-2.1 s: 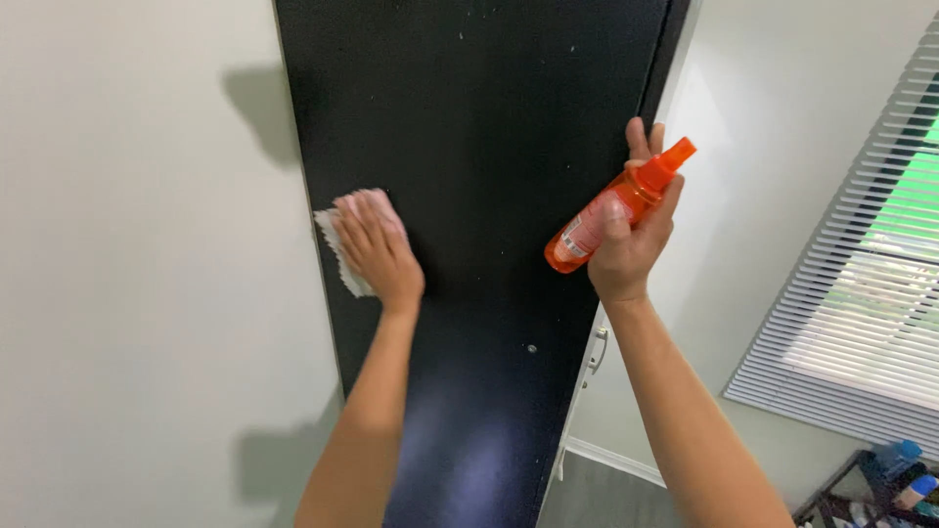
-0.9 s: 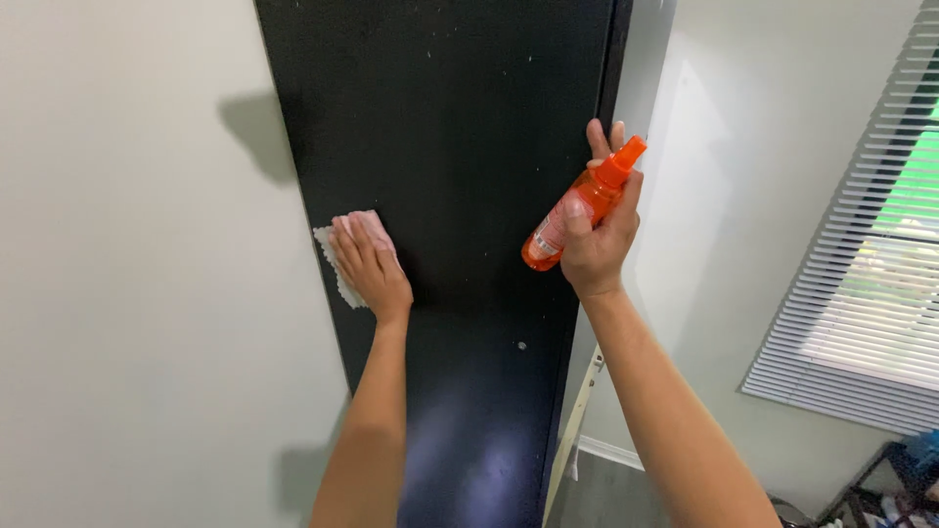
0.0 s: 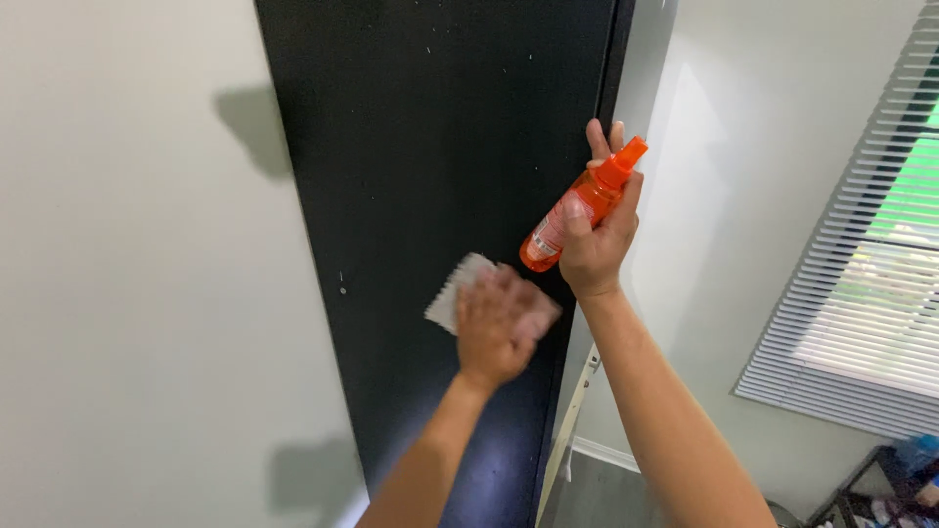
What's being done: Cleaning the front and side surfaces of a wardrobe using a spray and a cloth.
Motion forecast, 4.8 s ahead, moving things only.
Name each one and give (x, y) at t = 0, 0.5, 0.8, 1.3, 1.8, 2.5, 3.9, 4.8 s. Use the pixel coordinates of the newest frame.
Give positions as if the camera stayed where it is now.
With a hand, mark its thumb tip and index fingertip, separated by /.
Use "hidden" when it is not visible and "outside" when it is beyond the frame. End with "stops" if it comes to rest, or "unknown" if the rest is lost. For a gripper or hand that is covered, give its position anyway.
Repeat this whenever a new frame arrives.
pink and white cloth: (491, 301) (344, 275) (362, 311) (499, 330) (450, 334) (378, 325) (379, 366) (433, 291)
orange spray bottle: (580, 208) (580, 210) (577, 209) (579, 208) (579, 210) (580, 207) (581, 209) (561, 255)
left hand: (530, 322)/(521, 279) (364, 259)/(342, 232) (362, 291)/(334, 279) (532, 333)/(512, 297) (482, 348)/(478, 316) (384, 310)/(358, 292) (384, 348)/(361, 333) (460, 287)/(436, 254)
right hand: (575, 201)/(595, 158) (573, 196)/(588, 166) (569, 198)/(584, 166) (572, 197)/(586, 171) (568, 202)/(583, 173) (571, 197)/(587, 164) (574, 200)/(589, 165) (551, 249)/(595, 206)

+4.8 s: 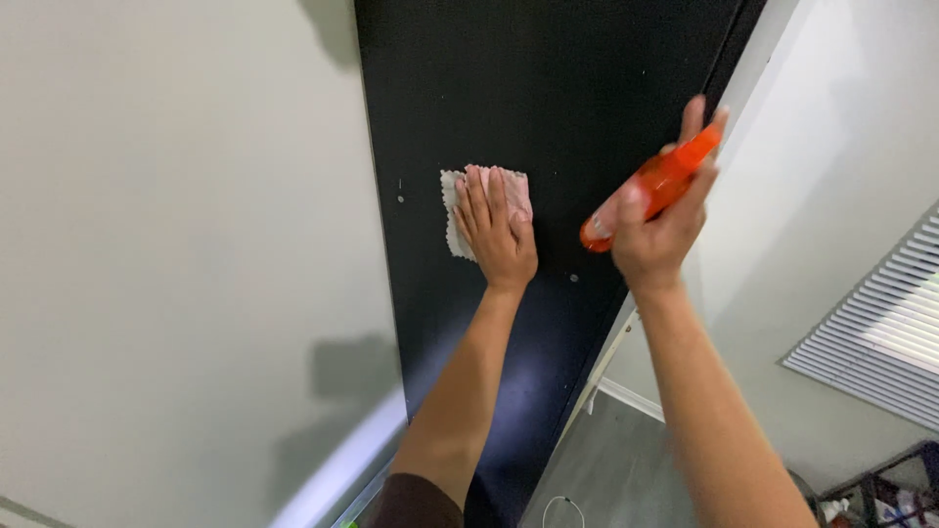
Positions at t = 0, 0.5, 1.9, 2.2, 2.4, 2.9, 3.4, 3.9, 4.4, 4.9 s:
pink and white cloth: (486, 211) (455, 220) (449, 218) (516, 240) (525, 175) (488, 119) (468, 143) (417, 119) (465, 178) (437, 48)
orange spray bottle: (648, 189) (625, 249) (632, 239) (628, 244) (628, 246) (629, 245) (674, 199) (664, 187) (666, 200) (658, 196)
left hand: (516, 211)/(495, 169) (481, 215)/(454, 181) (475, 208)/(448, 177) (550, 250)/(535, 207) (563, 186)/(552, 134) (529, 105)/(497, 53) (502, 137)/(476, 88) (449, 103)/(417, 61) (503, 179)/(458, 132) (465, 22)/outside
right hand: (637, 181)/(709, 132) (610, 239)/(651, 199) (618, 228)/(655, 197) (616, 231)/(648, 204) (614, 234)/(656, 195) (615, 234)/(649, 207) (647, 189)/(704, 136) (643, 182)/(726, 97) (643, 194)/(724, 113) (633, 189)/(717, 111)

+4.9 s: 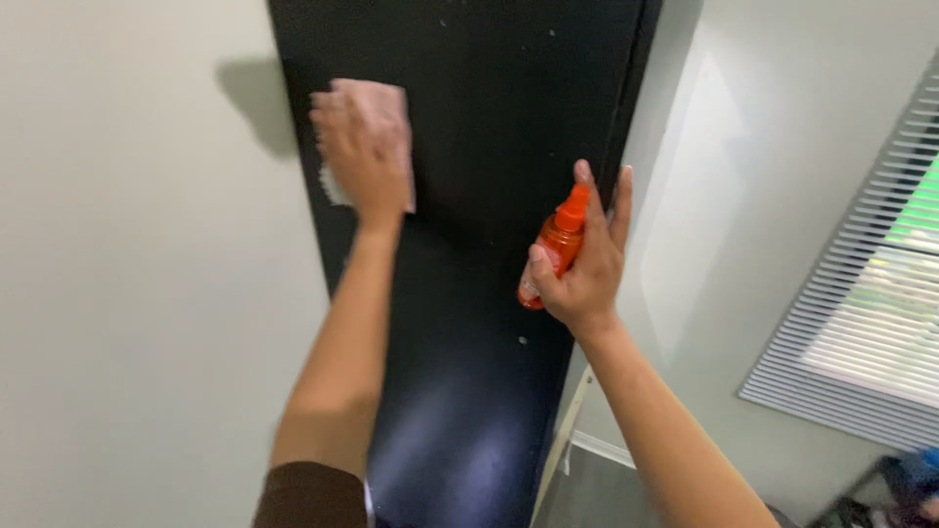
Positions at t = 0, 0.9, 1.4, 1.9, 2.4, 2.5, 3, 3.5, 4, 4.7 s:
pink and white cloth: (365, 144) (328, 146) (393, 192) (333, 162) (423, 205) (412, 212) (377, 148) (466, 182) (390, 191) (380, 118)
left hand: (387, 121)/(346, 86) (334, 115)/(290, 95) (422, 194)/(389, 146) (339, 133)/(294, 112) (449, 209)/(418, 162) (437, 213)/(405, 169) (394, 124)/(348, 93) (500, 190)/(472, 137) (402, 169)/(363, 141) (401, 99)/(357, 58)

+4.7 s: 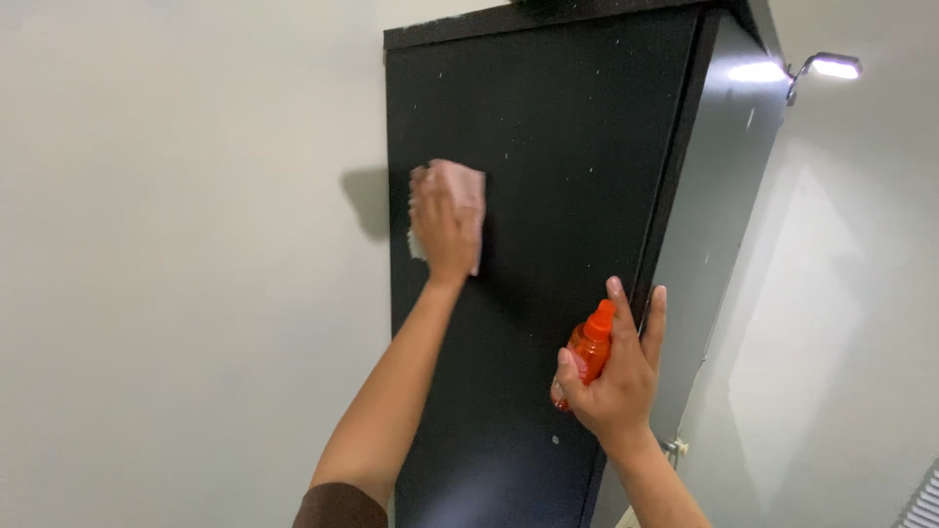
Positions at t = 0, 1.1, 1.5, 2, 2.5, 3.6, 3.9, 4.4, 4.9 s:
pink and white cloth: (446, 216) (480, 224) (440, 258) (472, 201) (440, 243) (471, 235) (495, 317) (471, 262) (446, 310)
left hand: (466, 200)/(434, 167) (506, 229)/(479, 183) (459, 243)/(428, 212) (505, 204)/(471, 158) (461, 232)/(434, 193) (492, 225)/(463, 186) (525, 329)/(506, 282) (487, 248)/(456, 215) (463, 298)/(440, 267)

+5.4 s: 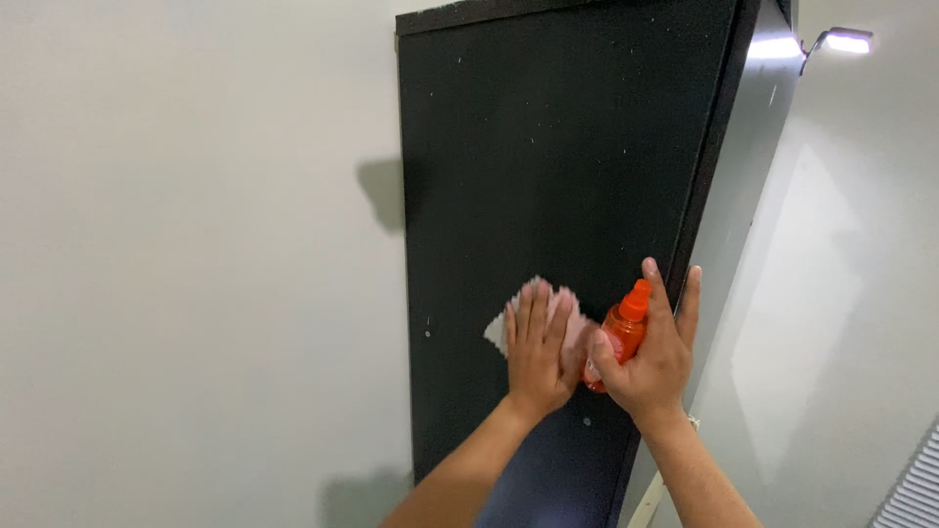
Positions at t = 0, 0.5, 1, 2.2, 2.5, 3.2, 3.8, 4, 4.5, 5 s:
pink and white cloth: (541, 326) (452, 269) (470, 319) (467, 317) (452, 279) (473, 325) (438, 276) (486, 258) (482, 343) (478, 295)
left hand: (578, 344)/(566, 297) (467, 250)/(434, 224) (489, 319)/(466, 283) (491, 318)/(464, 281) (469, 260)/(434, 235) (498, 325)/(473, 287) (436, 250)/(406, 249) (501, 241)/(460, 216) (509, 351)/(489, 309) (498, 278)/(462, 250)

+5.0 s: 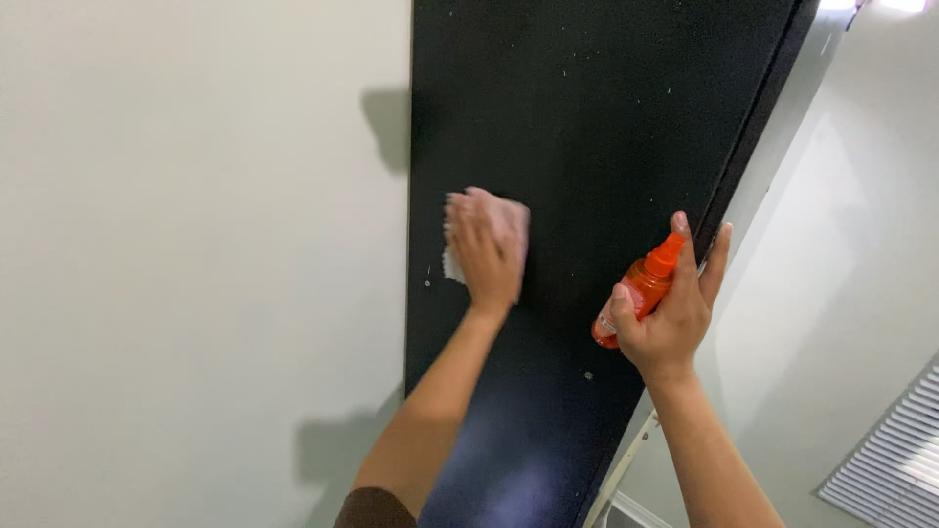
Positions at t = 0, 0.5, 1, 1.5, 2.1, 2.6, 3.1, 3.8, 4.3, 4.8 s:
pink and white cloth: (486, 241) (465, 286) (498, 270) (459, 284) (446, 191) (496, 168) (553, 214) (508, 125) (729, 57) (643, 219)
orange spray bottle: (637, 292) (638, 291) (639, 291) (639, 291) (641, 298) (645, 293) (648, 290) (652, 282) (698, 296) (740, 305)
left hand: (508, 223)/(472, 190) (486, 281)/(460, 247) (524, 269)/(492, 228) (473, 272)/(443, 245) (464, 175)/(431, 142) (525, 172)/(496, 120) (586, 231)/(565, 172) (528, 100)/(485, 67) (785, 98)/outside (673, 220)/(650, 155)
right hand: (623, 286)/(677, 226) (618, 283)/(678, 224) (624, 283)/(679, 225) (622, 284)/(676, 225) (623, 288)/(676, 232) (630, 286)/(684, 228) (625, 283)/(690, 218) (631, 276)/(672, 248) (693, 284)/(732, 248) (750, 292)/(747, 250)

